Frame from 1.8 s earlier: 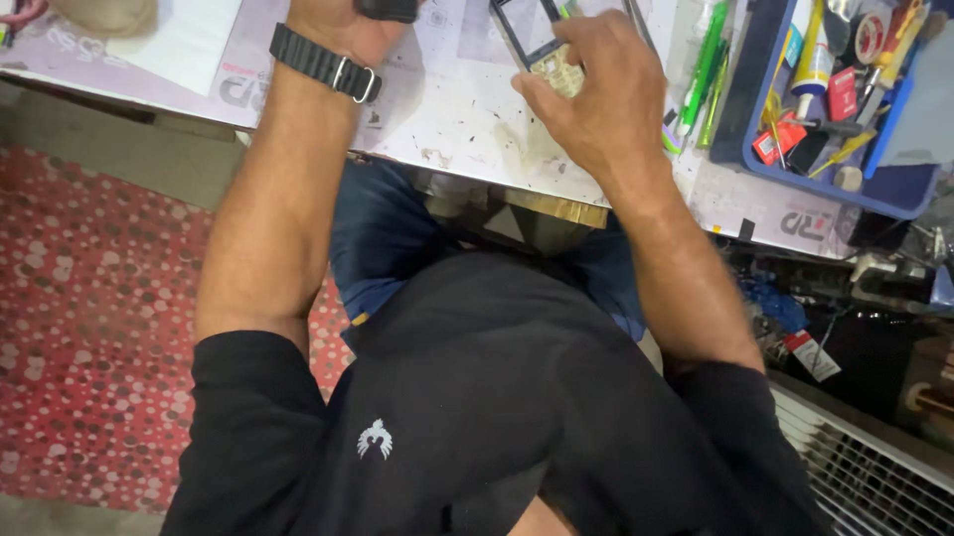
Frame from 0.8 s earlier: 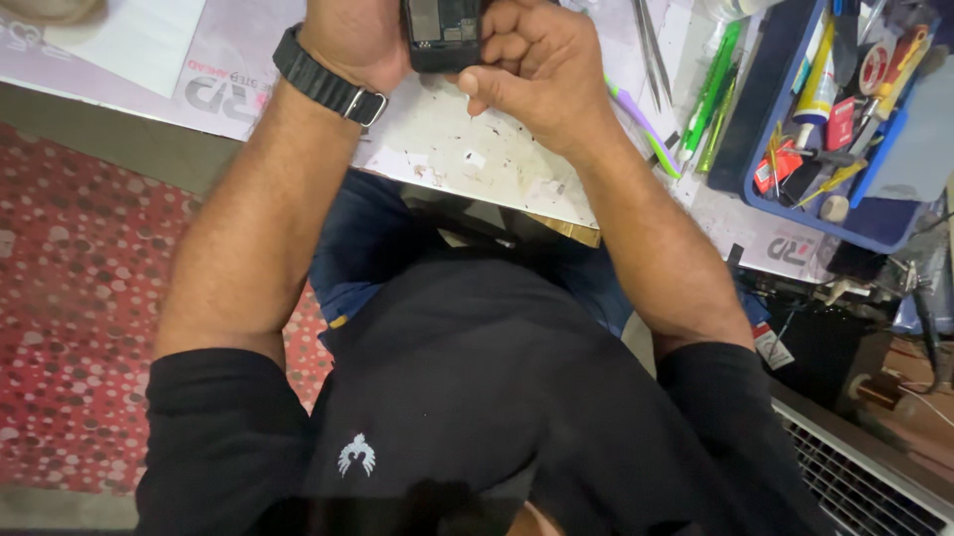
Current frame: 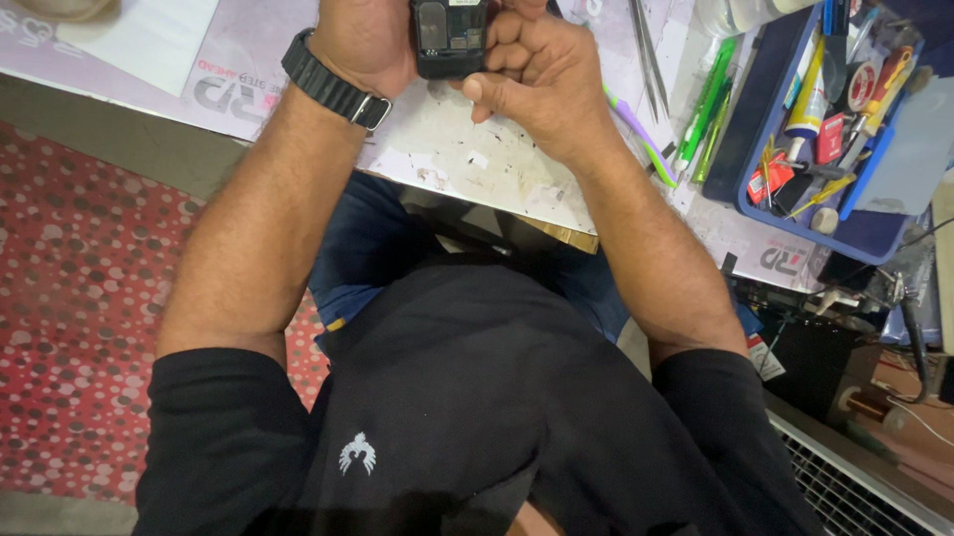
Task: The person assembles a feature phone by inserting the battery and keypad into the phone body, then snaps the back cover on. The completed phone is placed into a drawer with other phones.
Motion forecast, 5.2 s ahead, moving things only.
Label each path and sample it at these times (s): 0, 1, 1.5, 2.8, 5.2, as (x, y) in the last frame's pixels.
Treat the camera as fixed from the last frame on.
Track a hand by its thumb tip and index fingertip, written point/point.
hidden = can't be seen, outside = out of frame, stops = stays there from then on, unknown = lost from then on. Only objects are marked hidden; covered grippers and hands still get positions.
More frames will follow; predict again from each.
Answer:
black feature phone body: (449, 24) outside outside outside (438, 26)

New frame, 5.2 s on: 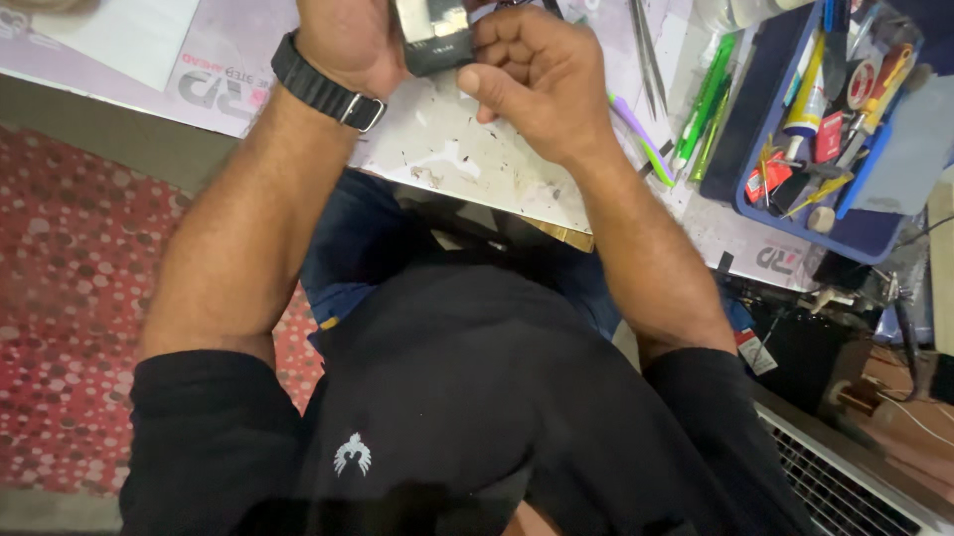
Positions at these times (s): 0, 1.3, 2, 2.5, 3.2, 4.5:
black feature phone body: (431, 22) (459, 30) (472, 35) (475, 34) (469, 20) outside
right hand: (465, 75)/(473, 45) (504, 87)/(493, 80) (526, 93)/(503, 81) (535, 92)/(506, 81) (529, 85)/(501, 76) (523, 73)/(494, 65)

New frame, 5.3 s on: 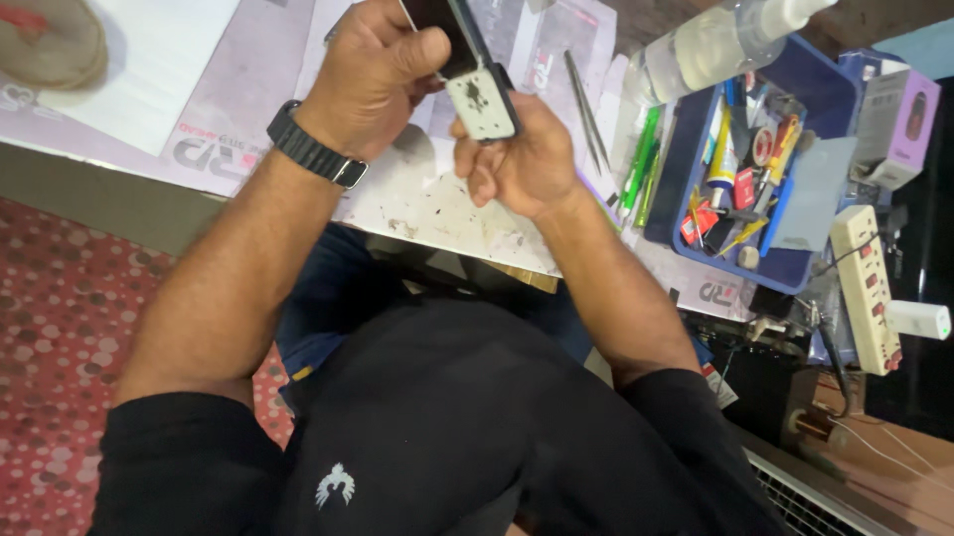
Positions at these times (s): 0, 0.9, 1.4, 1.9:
left hand: (437, 44)/(458, 39) (429, 75)/(443, 47) (428, 73)/(436, 43) (432, 72)/(429, 48)
right hand: (515, 102)/(466, 128) (491, 109)/(468, 108) (494, 103)/(472, 102) (492, 104)/(476, 102)

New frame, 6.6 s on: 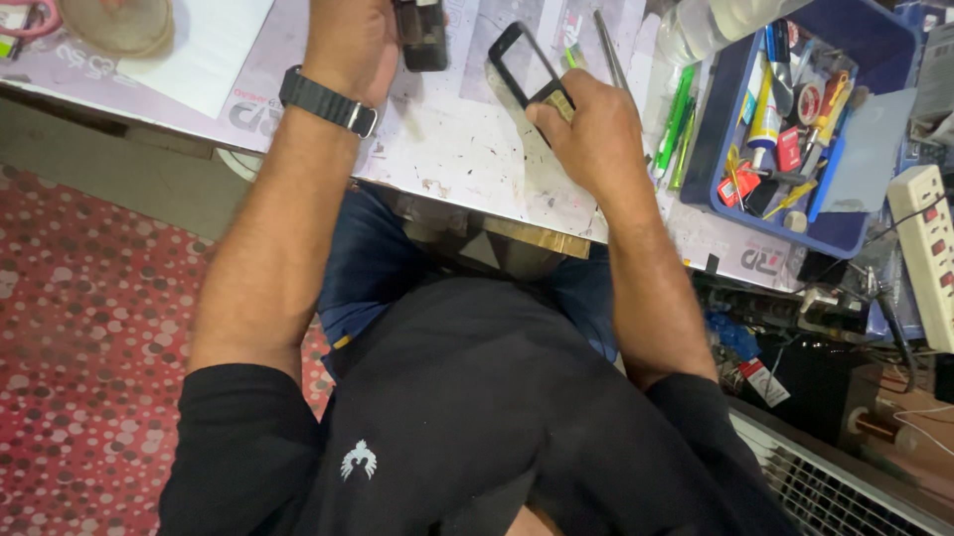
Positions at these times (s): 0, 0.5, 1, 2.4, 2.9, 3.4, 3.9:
black feature phone body: hidden (395, 20) (421, 9) (485, 24) (501, 32) stops
black phone front cover with keypad: (534, 77) (514, 55) outside hidden hidden hidden hidden
right hand: (532, 108)/(558, 92) (548, 37)/(502, 1) (438, 19)/outside (499, 25)/(494, 14) (531, 41)/(522, 22) (551, 35)/(535, 29) (547, 39)/(533, 35)

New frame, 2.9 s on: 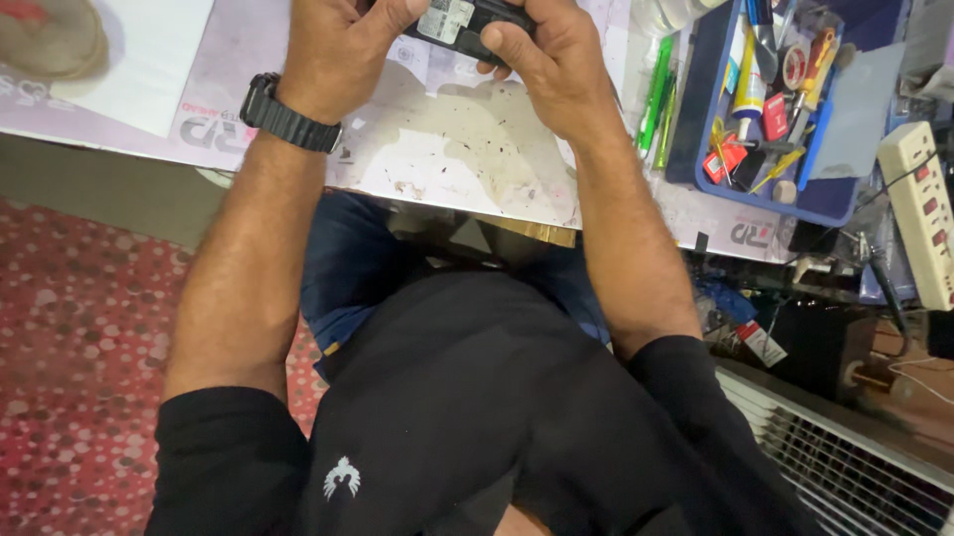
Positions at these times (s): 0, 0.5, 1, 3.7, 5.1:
black feature phone body: (455, 21) (455, 26) (451, 27) (471, 19) outside
left hand: outside/(418, 4) (417, 2)/(418, 14) (422, 3)/(417, 27) (467, 38)/(458, 2) outside
right hand: (486, 29)/(477, 8) (506, 21)/(490, 14) (503, 25)/(489, 21) (479, 29)/(488, 9) (526, 8)/outside

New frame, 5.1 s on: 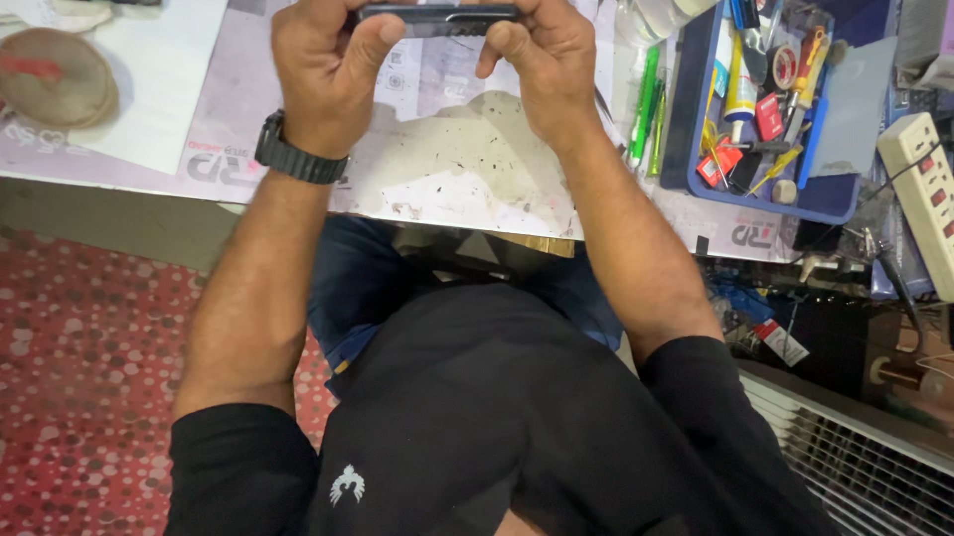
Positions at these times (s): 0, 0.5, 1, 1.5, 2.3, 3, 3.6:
black feature phone body: (437, 15) (430, 22) (458, 14) (450, 52) stops
left hand: (393, 19)/(391, 10) outside/(371, 9) outside/(382, 20) (413, 26)/(414, 10) (425, 51)/(431, 16) stops
right hand: (496, 30)/(483, 6) (477, 45)/outside (489, 28)/(484, 17) (465, 52)/(481, 28) (432, 51)/(439, 35) (428, 56)/(453, 42) (425, 57)/(438, 38)

